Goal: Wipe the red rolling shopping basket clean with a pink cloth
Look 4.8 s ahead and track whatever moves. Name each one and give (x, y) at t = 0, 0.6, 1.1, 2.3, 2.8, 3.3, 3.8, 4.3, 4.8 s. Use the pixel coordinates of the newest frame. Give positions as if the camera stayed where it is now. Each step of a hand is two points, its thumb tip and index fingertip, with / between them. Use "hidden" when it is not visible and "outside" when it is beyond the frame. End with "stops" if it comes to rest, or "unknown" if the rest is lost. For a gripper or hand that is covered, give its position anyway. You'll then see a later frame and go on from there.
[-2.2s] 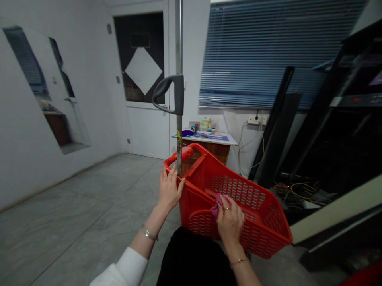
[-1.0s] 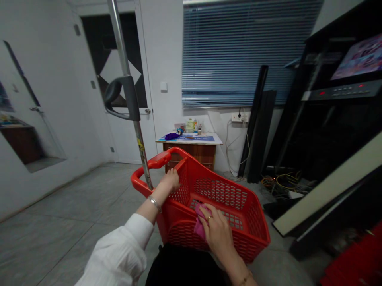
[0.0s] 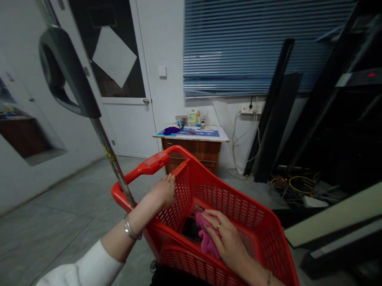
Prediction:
red rolling shopping basket: (206, 222) (202, 212) (200, 209) (198, 209) stops
pink cloth: (206, 234) (213, 181) (215, 177) (225, 189) (225, 187) (216, 182) (222, 187) (224, 190) (233, 192)
left hand: (175, 195)/(176, 177) (195, 177)/(204, 162) (196, 177)/(202, 163) (195, 177)/(202, 163) (195, 178)/(201, 163) (199, 183)/(207, 168) (202, 188)/(214, 175) stops
right hand: (210, 227)/(201, 217) (216, 188)/(209, 180) (211, 185)/(202, 181) (218, 197)/(211, 191) (222, 195)/(214, 189) (216, 190)/(209, 184) (219, 196)/(214, 190) (224, 199)/(217, 193) (228, 200)/(225, 198)

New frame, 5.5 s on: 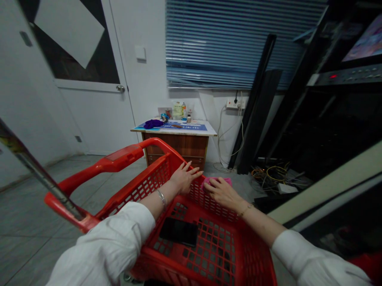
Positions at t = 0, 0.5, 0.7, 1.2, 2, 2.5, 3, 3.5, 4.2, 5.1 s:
red rolling shopping basket: (185, 218) (181, 219) (181, 219) (175, 220) (168, 233) (161, 212) (166, 189) (173, 181) (169, 183) (174, 186)
pink cloth: (216, 183) (253, 247) (257, 234) (266, 256) (257, 263) (224, 249) (199, 222) (186, 216) (187, 215) (170, 233)
left hand: (191, 187)/(204, 173) (191, 185)/(203, 171) (192, 186)/(204, 172) (224, 232)/(229, 205) outside/(250, 275) (211, 263)/(216, 245) (166, 228)/(172, 205) (158, 217)/(165, 196) (152, 214)/(157, 194) (146, 214)/(151, 195)
right hand: (212, 196)/(211, 194) (253, 232)/(253, 237) (263, 230)/(256, 223) (276, 257)/(268, 243) (266, 259)/(257, 245) (232, 242)/(225, 237) (199, 217)/(197, 213) (187, 212)/(187, 205) (187, 211)/(187, 202) (177, 226)/(178, 216)

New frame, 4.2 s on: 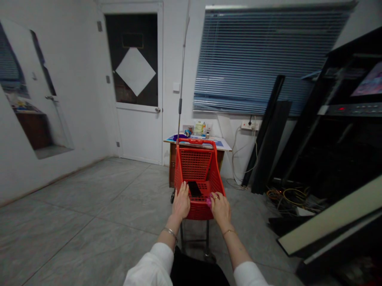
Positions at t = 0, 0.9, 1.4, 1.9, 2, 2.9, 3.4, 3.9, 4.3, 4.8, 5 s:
red rolling shopping basket: (198, 178) (201, 180) (206, 183) (209, 183) (208, 183) (203, 182) stops
pink cloth: (209, 201) (199, 208) (208, 211) (214, 210) (203, 211) (200, 207) (200, 208) (199, 208) (207, 207) (204, 208) (202, 208)
left hand: (186, 197)/(189, 185) (181, 196)/(184, 185) (188, 199)/(191, 188) (197, 200)/(197, 191) (196, 200)/(197, 191) (192, 199)/(192, 191) (192, 199)/(192, 191) (192, 199)/(191, 191) (193, 199)/(192, 192) (192, 199)/(191, 192) (189, 199)/(190, 193)
right hand: (210, 198)/(209, 194) (204, 204)/(204, 199) (212, 205)/(211, 201) (217, 206)/(216, 201) (209, 206)/(209, 199) (205, 205)/(205, 200) (205, 206)/(205, 200) (202, 206)/(202, 200) (209, 205)/(209, 200) (208, 205)/(207, 200) (204, 207)/(204, 201)

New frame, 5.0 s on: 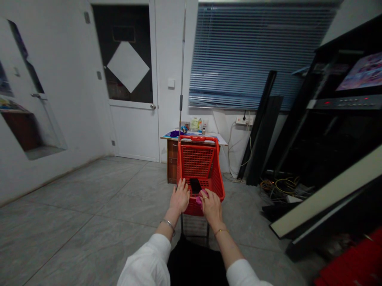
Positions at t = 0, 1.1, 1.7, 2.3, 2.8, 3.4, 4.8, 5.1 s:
red rolling shopping basket: (199, 175) (198, 176) (197, 176) (202, 176) (198, 174) (199, 178) (205, 188) (205, 189)
pink cloth: (201, 198) (198, 203) (197, 197) (187, 196) (186, 189) (184, 190) (194, 193) (206, 190)
left hand: (188, 191)/(189, 185) (175, 189)/(179, 182) (194, 196)/(193, 188) (179, 194)/(183, 186) (167, 192)/(172, 183) (156, 190)/(163, 181) (178, 188)/(179, 183) (179, 188)/(179, 182)
right hand: (203, 197)/(202, 191) (200, 199)/(200, 197) (196, 191)/(197, 191) (188, 192)/(188, 189) (186, 185)/(187, 183) (185, 184)/(187, 183) (195, 189)/(196, 185) (207, 186)/(208, 182)

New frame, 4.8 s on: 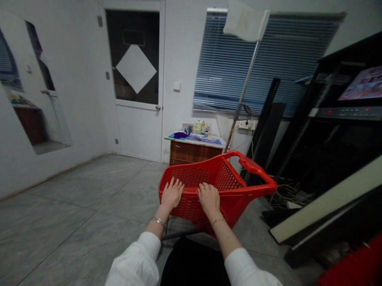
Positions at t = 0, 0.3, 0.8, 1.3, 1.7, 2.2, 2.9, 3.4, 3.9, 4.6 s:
pink cloth: (198, 194) (210, 191) (212, 191) (211, 191) (209, 190) (209, 191) (210, 192) (206, 195) (235, 186) (189, 193)
left hand: (182, 188)/(183, 184) (183, 188)/(184, 183) (183, 189)/(184, 183) (182, 189)/(182, 183) (183, 188)/(183, 183) (186, 189)/(185, 183) (186, 189)/(184, 184) (189, 190)/(187, 184) (191, 190)/(188, 184) (174, 189)/(173, 184)
right hand: (199, 190)/(200, 185) (210, 187)/(212, 184) (212, 187)/(214, 181) (213, 187)/(213, 182) (210, 188)/(209, 184) (202, 190)/(203, 185) (212, 190)/(212, 184) (207, 191)/(207, 186) (234, 185)/(233, 181) (190, 190)/(191, 186)

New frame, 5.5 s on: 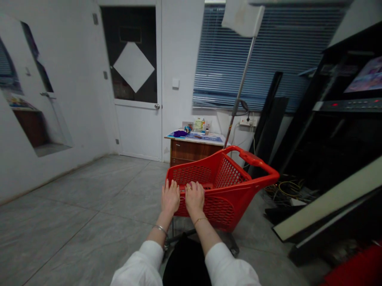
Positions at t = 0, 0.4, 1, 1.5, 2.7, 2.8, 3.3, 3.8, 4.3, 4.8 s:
pink cloth: (187, 189) (234, 183) (238, 181) (242, 178) (227, 184) (209, 186) (240, 180) (215, 187) (237, 180) (195, 190)
left hand: (178, 188)/(177, 182) (176, 188)/(176, 180) (178, 188)/(178, 181) (177, 188)/(178, 181) (184, 186)/(183, 182) (189, 186)/(188, 182) stops
right hand: (189, 188)/(188, 185) (232, 179)/(234, 179) (188, 188)/(187, 185) (241, 176)/(243, 173) (227, 182)/(227, 178) (210, 185)/(210, 181) (240, 177)/(241, 174) (203, 186)/(201, 183) (236, 175)/(237, 174) (194, 188)/(195, 183)

